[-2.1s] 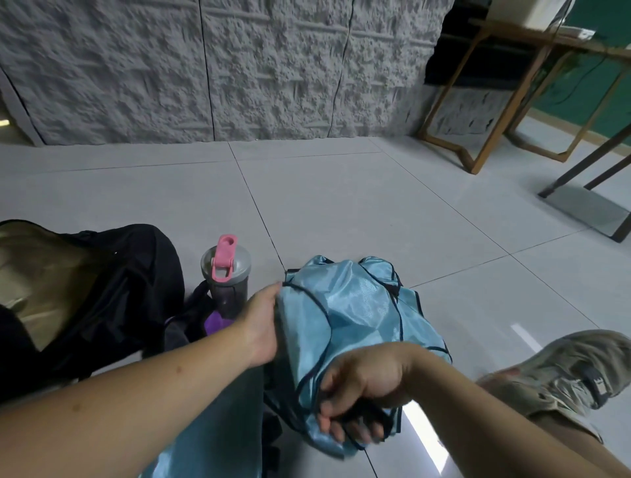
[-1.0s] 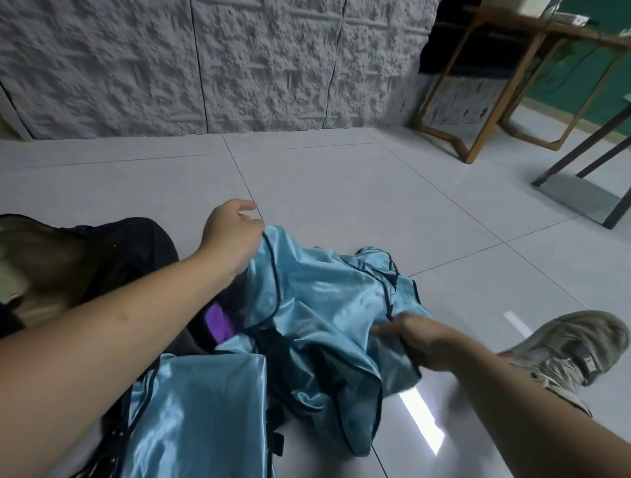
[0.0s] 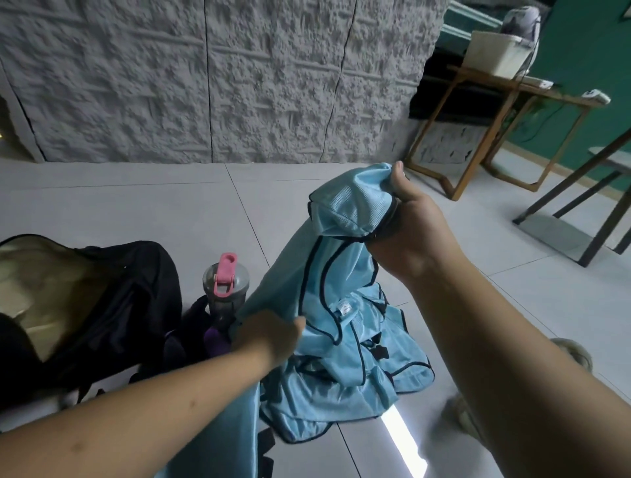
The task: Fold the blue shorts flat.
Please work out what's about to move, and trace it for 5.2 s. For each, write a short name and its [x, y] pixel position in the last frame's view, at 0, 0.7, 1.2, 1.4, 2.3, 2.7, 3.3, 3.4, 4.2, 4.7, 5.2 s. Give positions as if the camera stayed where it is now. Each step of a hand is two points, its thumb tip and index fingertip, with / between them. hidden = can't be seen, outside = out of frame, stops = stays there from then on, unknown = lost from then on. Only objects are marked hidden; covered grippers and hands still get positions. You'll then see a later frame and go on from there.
light blue satin vest with black trim: [311, 271] [316, 289] [279, 234] [272, 218] [249, 212] [247, 219] [218, 230] [221, 232] [244, 200] [247, 180] [215, 195]
left hand: [309, 310]/[280, 332] [258, 195]/[263, 189] [181, 69]/[206, 32] [150, 66]/[162, 50] outside/[101, 4] outside/[153, 27] [275, 33]/[249, 85] outside/[280, 84] outside outside outside
right hand: [387, 167]/[351, 177] [416, 129]/[374, 147] [429, 35]/[421, 34] [409, 59]/[405, 68] [439, 106]/[436, 99] [405, 77]/[414, 105] [249, 45]/[256, 88] outside/[260, 78] [275, 184]/[274, 170] [307, 123]/[296, 95] [265, 146]/[238, 41]

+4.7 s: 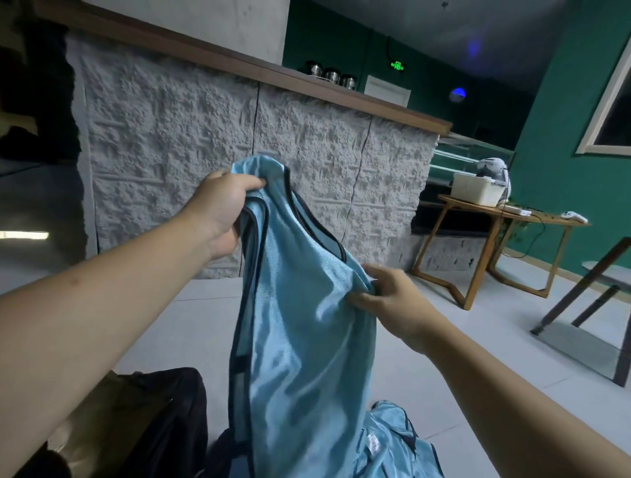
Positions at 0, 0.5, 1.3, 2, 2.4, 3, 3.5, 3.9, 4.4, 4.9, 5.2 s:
light blue satin vest with black trim: [306, 345] [286, 362] [272, 366] [275, 368] [309, 347] [286, 361] [256, 366] [285, 361] [333, 342] [310, 360] [296, 352]
left hand: [263, 187]/[268, 184] [292, 205]/[291, 201] [284, 221]/[286, 216] [277, 224]/[280, 218] [257, 201]/[262, 196] [265, 209]/[275, 214] [252, 200]/[263, 212] [230, 202]/[253, 217] [263, 221]/[322, 267] [300, 267]/[307, 227] [282, 269]/[292, 246]
right hand: [347, 299]/[339, 279] [322, 324]/[307, 259] [317, 365]/[322, 356] [314, 369]/[340, 356] [345, 294]/[359, 282] [336, 312]/[321, 304] [303, 365]/[277, 346] [332, 264]/[302, 266] [382, 238]/[348, 245] [357, 292]/[355, 271] [349, 282]/[362, 287]

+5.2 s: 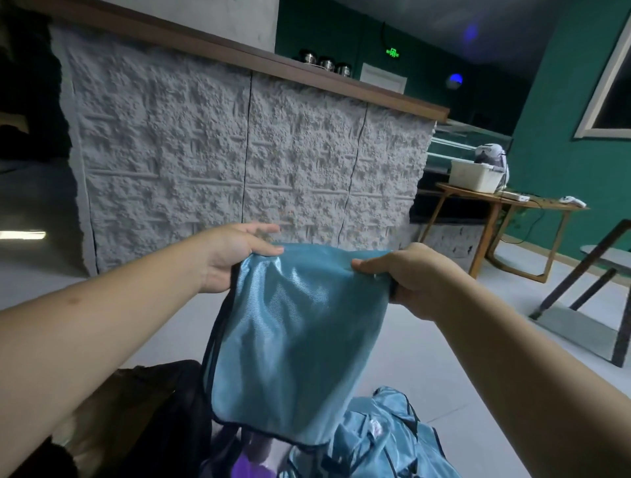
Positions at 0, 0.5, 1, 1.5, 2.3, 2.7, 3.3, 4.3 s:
light blue satin vest with black trim: [296, 340] [301, 351] [298, 353] [304, 352] outside outside outside outside
light blue satin vest with black trim: [373, 439] [373, 439] [373, 439] [373, 439] [373, 439] [373, 439] [373, 439] [362, 477]
left hand: [280, 257]/[288, 234] [284, 255]/[290, 249] [271, 297]/[283, 274] [277, 291]/[267, 282] [206, 468]/[208, 454] outside outside outside
right hand: [347, 268]/[361, 274] [357, 264]/[366, 278] [378, 312]/[356, 290] [365, 291]/[369, 294] [341, 462]/[338, 463] outside outside [338, 471]/[342, 447]

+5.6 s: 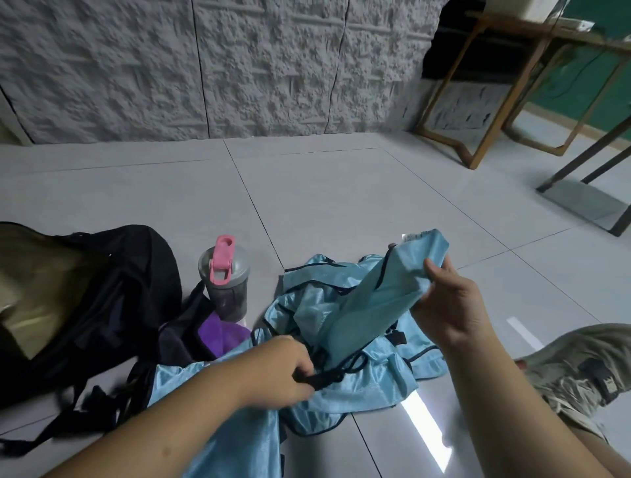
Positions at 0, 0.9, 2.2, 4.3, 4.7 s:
light blue satin vest with black trim: [360, 310] [351, 325] [324, 319] [254, 324] [243, 322]
left hand: [316, 390]/[299, 388] [276, 309]/[272, 321] [302, 278]/[305, 264] unknown
right hand: [417, 268]/[407, 240] [445, 317]/[437, 314] [359, 296]/[352, 296] [336, 307]/[326, 282] [326, 296]/[341, 305]

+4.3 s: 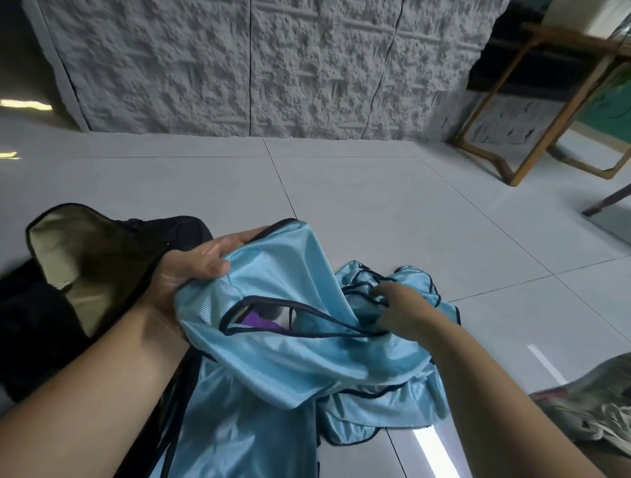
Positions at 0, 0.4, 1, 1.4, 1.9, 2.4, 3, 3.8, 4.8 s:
light blue satin vest with black trim: [296, 325] [299, 324] [365, 245] [368, 163] [319, 154] [329, 153] [362, 158] [316, 187] [362, 148]
right hand: [382, 317]/[371, 291] [375, 306]/[388, 316] [591, 43]/[586, 57] outside outside outside outside outside/[590, 11] outside

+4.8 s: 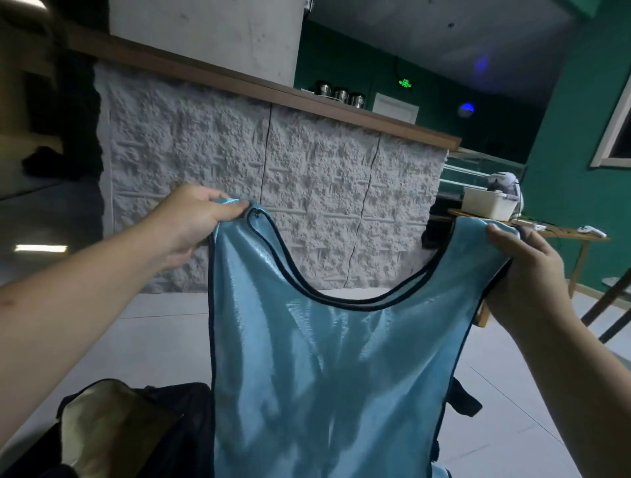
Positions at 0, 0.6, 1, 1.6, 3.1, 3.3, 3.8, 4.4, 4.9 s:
light blue satin vest with black trim: [330, 375] [318, 377] [317, 379] [320, 386] [269, 347] [267, 347] [266, 352] [265, 349] [268, 344]
left hand: [252, 207]/[248, 215] [341, 224]/[345, 232] [366, 247]/[365, 254] [373, 245]/[374, 236] [306, 188]/[280, 201] [302, 189]/[279, 201] [311, 192]/[284, 203] [295, 183]/[272, 195] [277, 172]/[258, 186]
right hand: [483, 230]/[493, 233] [400, 253]/[393, 230] [358, 256]/[365, 245] [347, 272]/[340, 254] [290, 372]/[293, 337] [302, 370]/[325, 363] [286, 363]/[282, 313] [303, 331]/[323, 341] [311, 334]/[306, 322]

